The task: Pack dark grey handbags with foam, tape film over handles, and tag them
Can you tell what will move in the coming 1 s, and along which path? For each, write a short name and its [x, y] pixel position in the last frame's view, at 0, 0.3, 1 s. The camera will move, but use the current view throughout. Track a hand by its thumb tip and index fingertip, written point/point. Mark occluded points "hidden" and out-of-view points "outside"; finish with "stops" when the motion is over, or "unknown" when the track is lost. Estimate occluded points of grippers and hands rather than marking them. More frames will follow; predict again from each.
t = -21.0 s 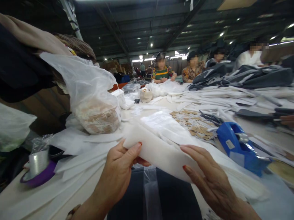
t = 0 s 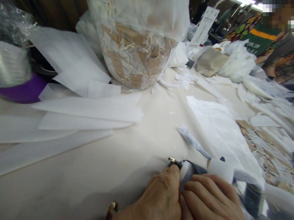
dark grey handbag: [221, 205] outside outside
white foam strip: [186, 173] [180, 178] [160, 196]

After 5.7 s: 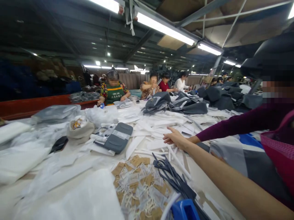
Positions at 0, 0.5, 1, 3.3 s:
right hand: [162, 133]/[162, 133] [148, 132]/[150, 132] [162, 135]/[162, 136] [170, 130]/[169, 132]

